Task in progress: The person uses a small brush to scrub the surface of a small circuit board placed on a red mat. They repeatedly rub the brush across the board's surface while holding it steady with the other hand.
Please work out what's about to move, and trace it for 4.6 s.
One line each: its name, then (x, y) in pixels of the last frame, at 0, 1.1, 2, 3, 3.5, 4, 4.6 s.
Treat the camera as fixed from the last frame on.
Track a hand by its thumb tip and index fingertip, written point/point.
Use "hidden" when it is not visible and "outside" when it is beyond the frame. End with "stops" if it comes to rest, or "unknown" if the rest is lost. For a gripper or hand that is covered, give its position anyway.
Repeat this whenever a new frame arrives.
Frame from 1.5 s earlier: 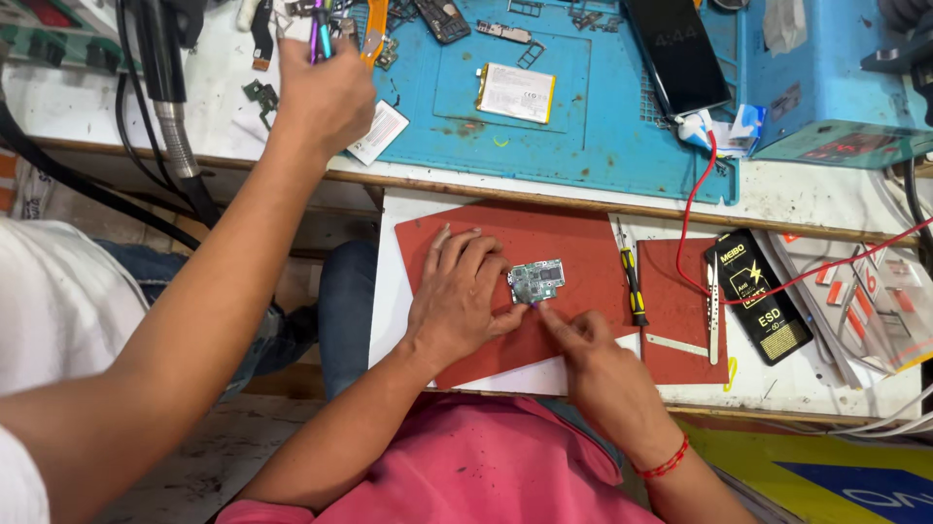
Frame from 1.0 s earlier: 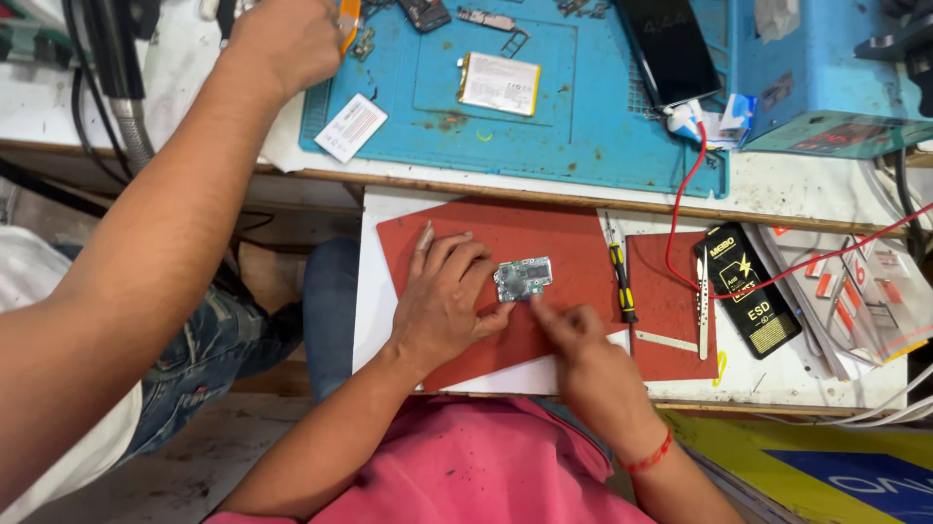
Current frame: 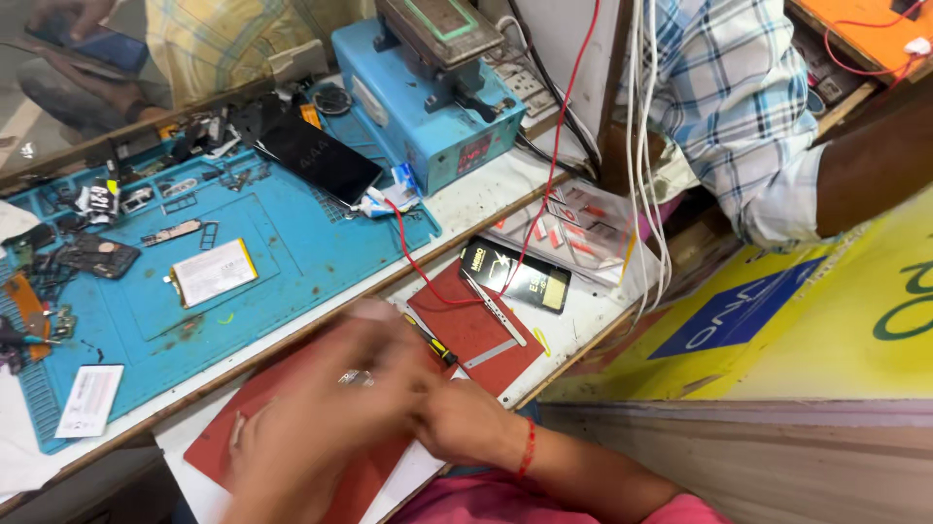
purple-handled toothbrush: hidden (581, 423) outside (370, 368) (372, 385) (378, 379) (373, 409)
left hand: (348, 423)/(320, 401) (374, 420)/(342, 393) (362, 424)/(314, 396) (360, 423)/(326, 399) (359, 423)/(322, 399) (355, 437)/(312, 413) (353, 438)/(311, 409)
right hand: (408, 415)/(383, 381) (461, 389)/(477, 307) outside/(36, 523) (419, 407)/(381, 389) (417, 412)/(377, 391) (428, 409)/(384, 391) (431, 411)/(374, 388)

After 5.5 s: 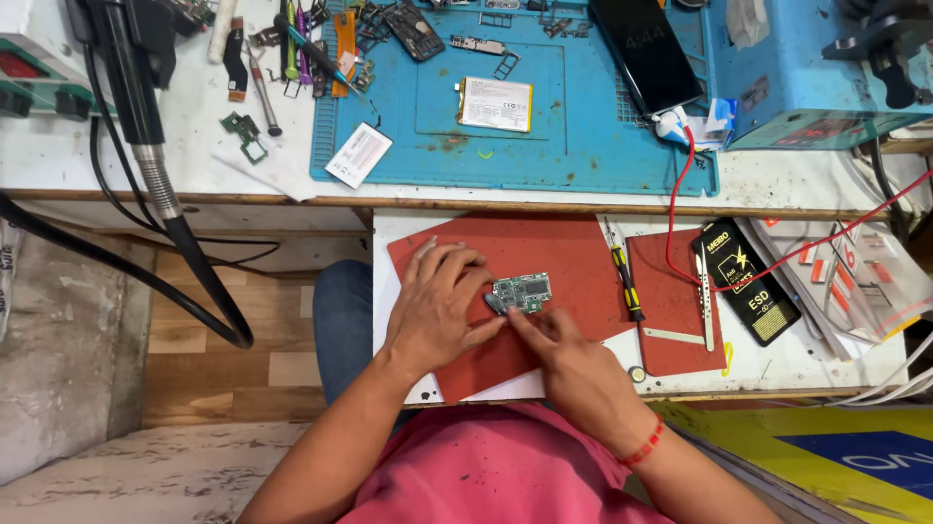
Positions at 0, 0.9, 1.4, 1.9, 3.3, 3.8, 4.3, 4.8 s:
purple-handled toothbrush: (504, 307) (541, 278) (544, 276) (536, 285) (530, 293) (526, 281) (528, 296) (532, 294)
right hand: (563, 351)/(520, 299) (567, 347)/(537, 296) (569, 342)/(545, 290) (570, 351)/(538, 301) (555, 341)/(535, 296) (558, 340)/(532, 296) (555, 345)/(530, 300) (564, 343)/(539, 294)

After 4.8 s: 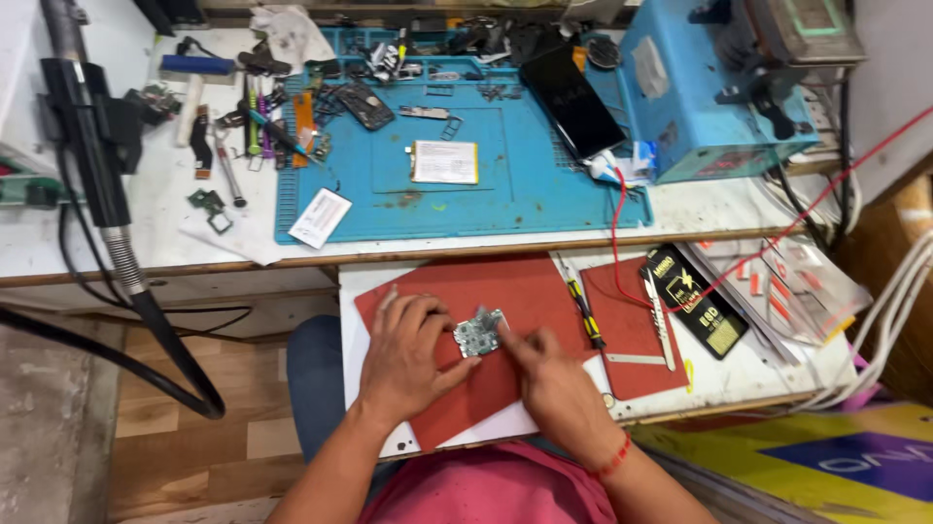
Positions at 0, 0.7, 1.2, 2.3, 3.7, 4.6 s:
purple-handled toothbrush: (491, 323) (481, 337) (469, 344) (494, 299) (482, 327) (474, 328)
small green circuit board: (480, 333) (481, 324) (482, 325) (475, 319) (478, 317) (480, 310)

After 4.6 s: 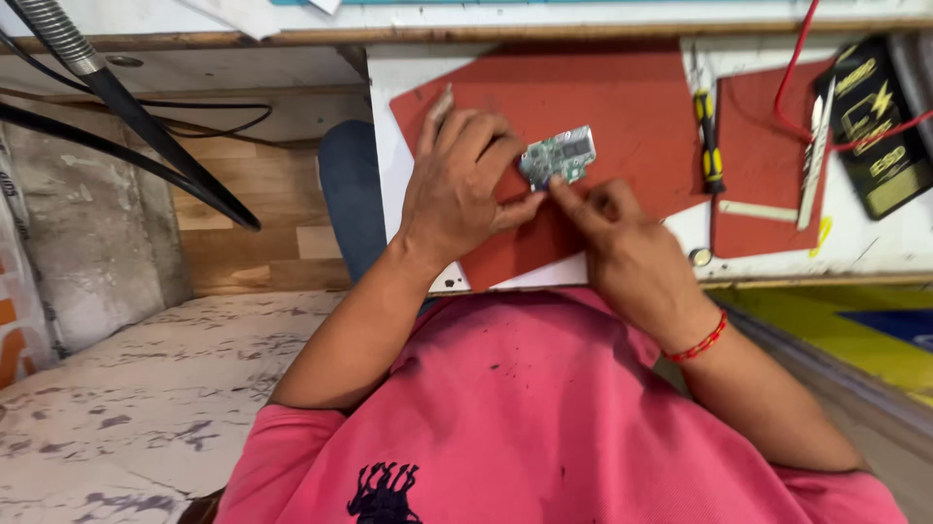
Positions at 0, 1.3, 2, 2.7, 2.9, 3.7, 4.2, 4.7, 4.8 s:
purple-handled toothbrush: (545, 179) (572, 151) (552, 179) (545, 192) (537, 197) (536, 197) (545, 195) (547, 184) (570, 138)
small green circuit board: (558, 156) (548, 170) (552, 167) (556, 170) (552, 174) (557, 173) (554, 171) (553, 168) (541, 169)

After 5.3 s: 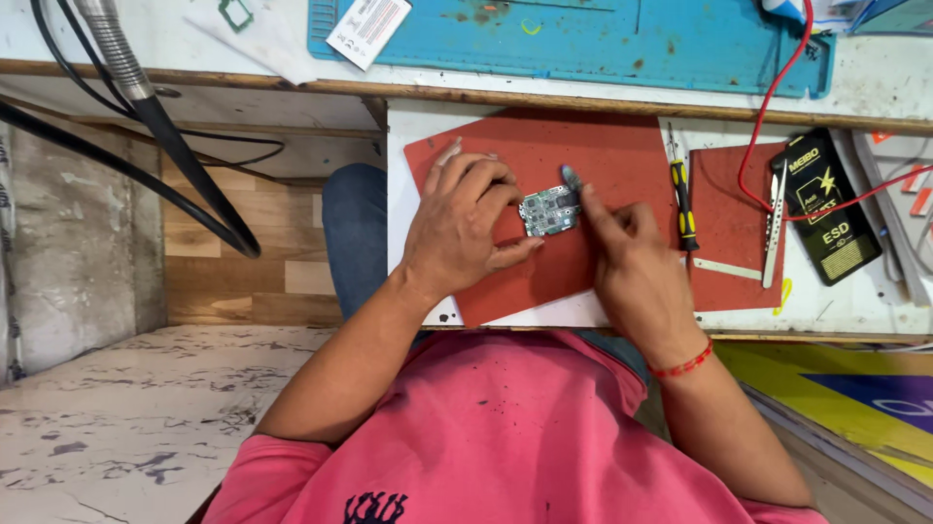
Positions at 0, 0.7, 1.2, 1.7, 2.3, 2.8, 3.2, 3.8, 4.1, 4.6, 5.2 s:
purple-handled toothbrush: (576, 183) (577, 184) (579, 187) (583, 187) (546, 239) (556, 210) (580, 194) (579, 219) (585, 206) (609, 175) (602, 180)
small green circuit board: (548, 211) (552, 213) (551, 214) (554, 215) (558, 210) (554, 205) (554, 212) (562, 220) (576, 210) (588, 206) (571, 202)
left hand: (537, 248)/(520, 203) (539, 250)/(521, 203) (540, 250)/(523, 202) (541, 251)/(522, 204) (537, 255)/(522, 194) (537, 251)/(526, 201) (539, 246)/(526, 204) (550, 259)/(537, 210) (562, 246)/(541, 196) (574, 240)/(552, 192) (559, 237)/(534, 189)
right hand: (606, 263)/(574, 211) (611, 264)/(584, 206) (609, 262)/(577, 211) (609, 262)/(581, 213) (589, 291)/(557, 235) (599, 271)/(566, 216) (611, 265)/(576, 212) (612, 266)/(581, 212) (641, 253)/(608, 213) (639, 178)/(640, 152) (624, 238)/(603, 195)

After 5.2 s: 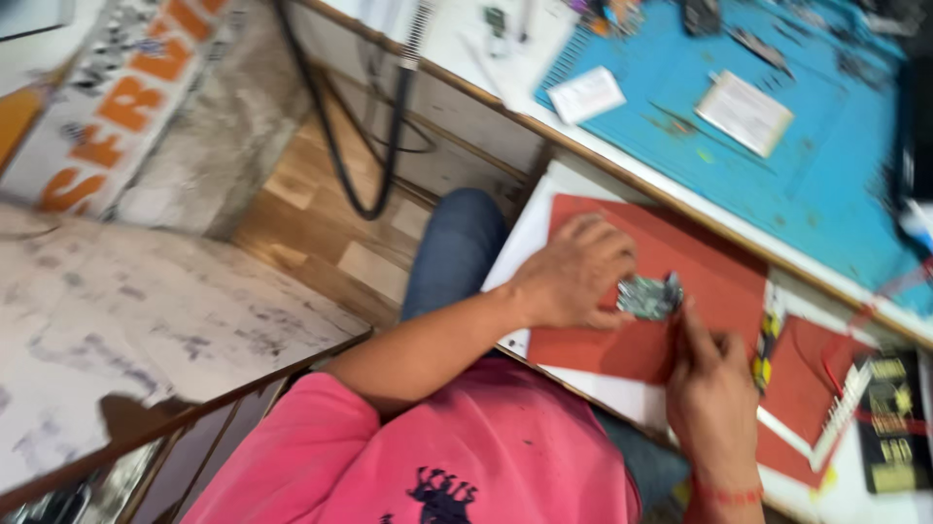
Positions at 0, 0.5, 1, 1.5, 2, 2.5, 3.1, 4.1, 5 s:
purple-handled toothbrush: (676, 291) (669, 282) (660, 287) (677, 273) (674, 281) (670, 277) (632, 300) (652, 293) (634, 302)
right hand: (675, 348)/(673, 303) (670, 351)/(663, 297) (661, 352)/(660, 300) (672, 346)/(663, 291) (672, 349)/(665, 296) (669, 346)/(662, 292) (660, 354)/(647, 293) (663, 358)/(665, 297) (664, 357)/(655, 303)

